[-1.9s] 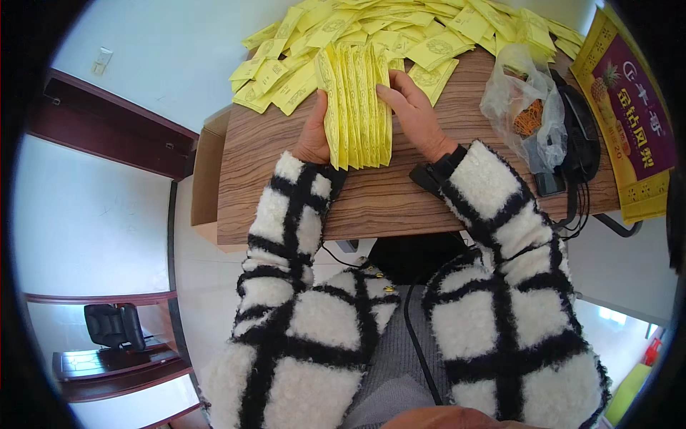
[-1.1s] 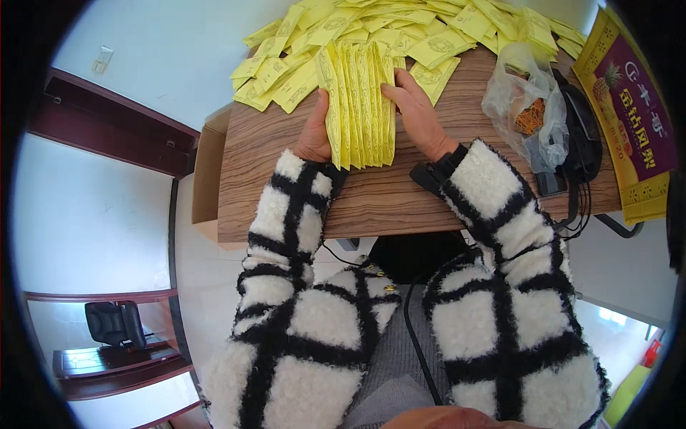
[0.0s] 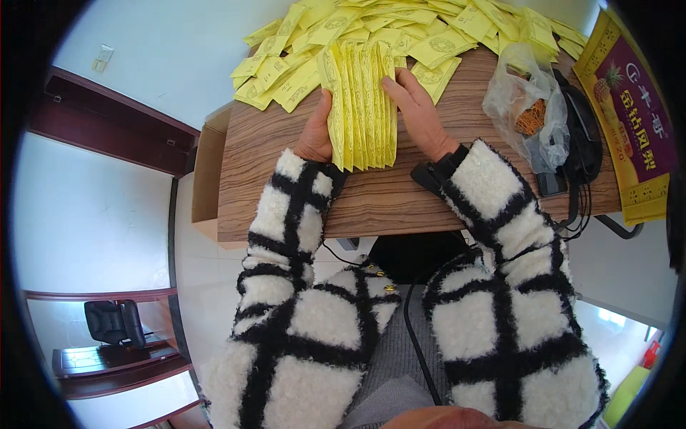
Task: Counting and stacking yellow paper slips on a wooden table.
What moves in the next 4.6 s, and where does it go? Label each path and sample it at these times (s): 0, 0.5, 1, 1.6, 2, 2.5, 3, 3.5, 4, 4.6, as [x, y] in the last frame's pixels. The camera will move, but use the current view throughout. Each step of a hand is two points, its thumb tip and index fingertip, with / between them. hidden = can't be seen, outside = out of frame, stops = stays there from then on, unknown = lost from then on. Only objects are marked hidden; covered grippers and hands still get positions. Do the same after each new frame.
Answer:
stack of yellow paper slips: [360, 104] [360, 105] [354, 108] [359, 108] [362, 106] [345, 89] [304, 85] [308, 81] [346, 64] [354, 64]
yellow paper slip: hidden hidden hidden hidden hidden [390, 69] [373, 67] [375, 64] [402, 60] hidden
left hand: [321, 90]/[356, 81] [318, 90]/[357, 81] [311, 89]/[352, 81] [321, 91]/[356, 83] [328, 90]/[361, 84] [314, 75]/[343, 69] [271, 77]/[289, 61] [272, 73]/[291, 57] [312, 58]/[332, 46] [335, 59]/[354, 47]
right hand: [383, 81]/[378, 81] [377, 88]/[376, 78] [369, 95]/[374, 78] [363, 105]/[373, 77] [367, 99]/[372, 76] [378, 87]/[380, 89] [394, 82]/[396, 71] [391, 62]/[382, 57] [372, 42]/[386, 42] [370, 41]/[381, 49]

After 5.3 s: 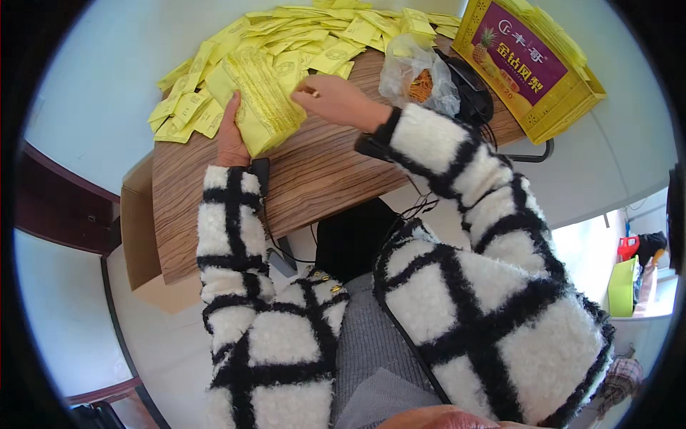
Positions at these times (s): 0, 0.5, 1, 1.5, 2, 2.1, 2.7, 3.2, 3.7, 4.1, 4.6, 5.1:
stack of yellow paper slips: [259, 100] [248, 107] [241, 110] [244, 112] [247, 108] [253, 109] [263, 111] [264, 113] [297, 136] [283, 130] [289, 126] [286, 138]
orange rubber band: hidden hidden hidden [407, 84] [355, 76] [338, 86] [295, 91] [294, 86] hidden hidden hidden hidden
left hand: [238, 92]/[253, 84] [231, 94]/[242, 86] [226, 100]/[236, 93] [225, 103]/[235, 93] [228, 102]/[242, 94] [232, 104]/[248, 94] [240, 111]/[260, 98] [237, 115]/[264, 99] [285, 133]/[300, 111] [293, 129]/[285, 104] [307, 140]/[272, 108] [304, 147]/[266, 112]
right hand: [294, 93]/[303, 92] [420, 87]/[425, 87] [411, 90]/[417, 88] [414, 92]/[419, 89] [363, 81]/[367, 82] [338, 83]/[342, 86] [288, 99]/[287, 103] [310, 74]/[308, 83] [327, 152]/[323, 152] [347, 126]/[334, 82] [303, 140]/[271, 70] [298, 145]/[274, 104]

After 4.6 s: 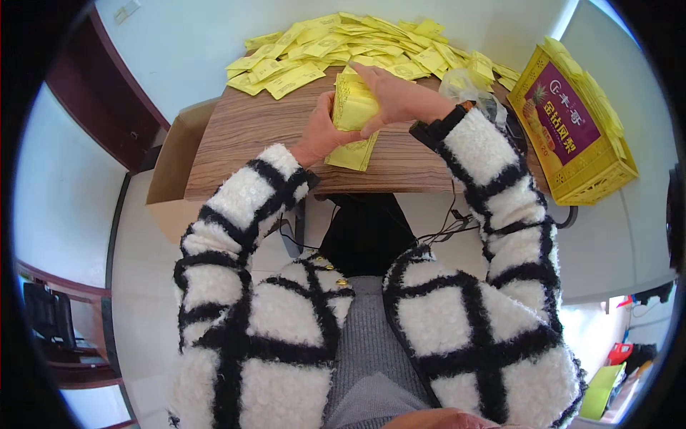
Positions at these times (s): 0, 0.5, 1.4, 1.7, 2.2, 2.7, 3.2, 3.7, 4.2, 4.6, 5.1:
stack of yellow paper slips: [355, 116] [348, 126] [347, 127] [351, 129] [350, 143] [346, 132] [349, 131] [349, 130] [352, 124] [348, 122] [351, 110]
orange rubber band: hidden hidden hidden hidden hidden [327, 89] [329, 123] hidden hidden hidden hidden
left hand: [367, 134]/[343, 95] [362, 140]/[337, 97] [358, 137]/[333, 98] [355, 130]/[343, 83] [356, 144]/[347, 125] [318, 87]/[313, 95] [323, 131]/[317, 131] [352, 142]/[340, 114] [350, 139]/[340, 116] [347, 138]/[343, 118] [359, 127]/[358, 98]
right hand: [364, 132]/[354, 60] [357, 135]/[347, 92] [353, 128]/[339, 88] [352, 127]/[339, 93] [344, 126]/[330, 98] [350, 130]/[339, 93] [353, 127]/[346, 90] [354, 125]/[348, 85] [354, 122]/[364, 79] [347, 123]/[357, 90] [350, 100]/[358, 76]

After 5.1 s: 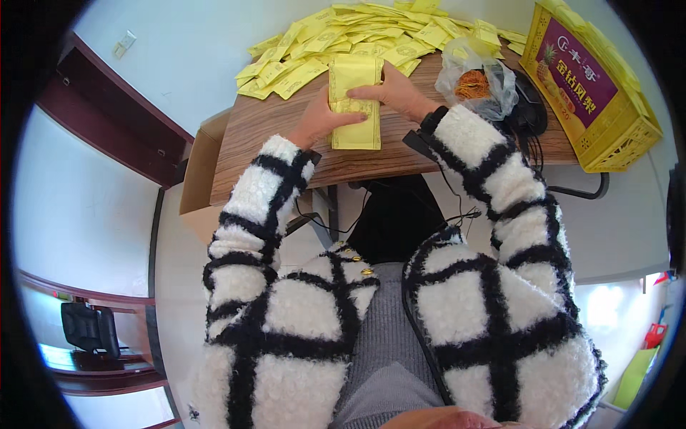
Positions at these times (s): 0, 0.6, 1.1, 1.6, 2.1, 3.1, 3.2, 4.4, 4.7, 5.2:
stack of yellow paper slips: [356, 103] [340, 101] [349, 125] [348, 128] [340, 110] [357, 123] [356, 123] [353, 124] [348, 122] [343, 121]
orange rubber band: hidden [341, 72] [339, 96] [340, 122] [343, 107] [358, 114] [357, 113] [358, 116] [357, 112] [359, 111]
left hand: [366, 118]/[361, 90] [326, 104]/[344, 99] [331, 125]/[355, 121] [335, 126]/[357, 123] [339, 110]/[344, 102] [346, 140]/[309, 93] [346, 140]/[307, 93] [346, 139]/[315, 107] [344, 136]/[318, 106] [344, 129]/[318, 104]
right hand: [351, 93]/[358, 68] [367, 69]/[366, 67] [356, 99]/[356, 95] [358, 124]/[361, 123] [390, 81]/[388, 83] [394, 87]/[382, 92] [394, 87]/[382, 91] [374, 103]/[386, 82] [365, 128]/[361, 87] [365, 131]/[349, 90]

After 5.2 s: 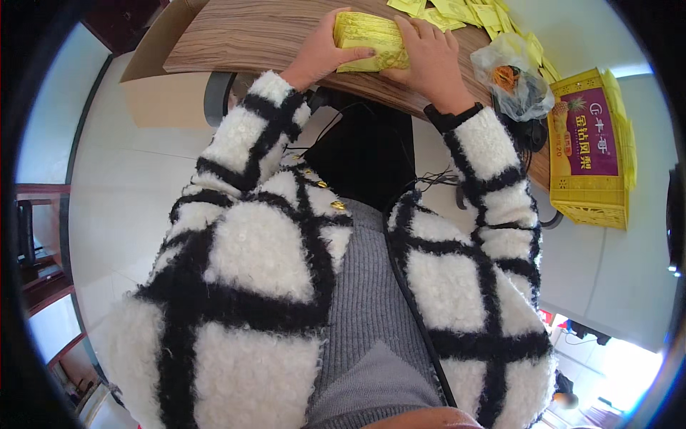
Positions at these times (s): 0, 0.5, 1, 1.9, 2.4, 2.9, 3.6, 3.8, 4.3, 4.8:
stack of yellow paper slips: [373, 43] [381, 42] [397, 40] [386, 46] [380, 53] [383, 57] [394, 51] [403, 52] [412, 54] [538, 6]
orange rubber band: [396, 42] [398, 42] [399, 41] [379, 37] [371, 42] [377, 48] [381, 41] [382, 39] [383, 45] hidden
left hand: [370, 51]/[352, 12] [375, 49]/[354, 12] [378, 19]/[365, 15] [355, 58]/[386, 13] [350, 66]/[380, 25] [350, 63]/[378, 22] [335, 67]/[311, 11] [334, 50]/[316, 11] [318, 53]/[306, 23] [318, 57]/[309, 26]
right hand: [389, 64]/[400, 18] [399, 64]/[402, 18] [425, 45]/[429, 39] [383, 62]/[388, 14] [384, 66]/[366, 33] [375, 70]/[386, 23] [377, 70]/[378, 16] [391, 78]/[387, 18] [396, 73]/[393, 22] [521, 18]/outside

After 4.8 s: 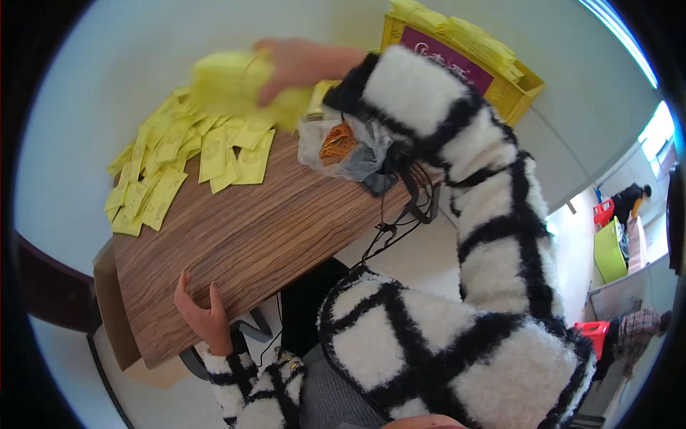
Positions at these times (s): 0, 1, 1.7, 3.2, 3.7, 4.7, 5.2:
stack of yellow paper slips: [252, 88] [417, 58] [395, 80] [417, 43] stops
loose bunch of yellow paper slips: [236, 153] [236, 153] [236, 153] [262, 146] [244, 161] [239, 211] [239, 211]
left hand: [209, 286]/[183, 273] [203, 314]/[182, 302] [200, 305]/[180, 294] [223, 297]/[207, 287] [222, 288]/[208, 279] [218, 289]/[201, 277] unknown
right hand: [266, 104]/[260, 60] [403, 73]/[425, 52] [380, 62]/[399, 58] [240, 139]/[263, 100] [239, 163]/[258, 125] [283, 93]/[289, 80] [306, 70]/[309, 62]

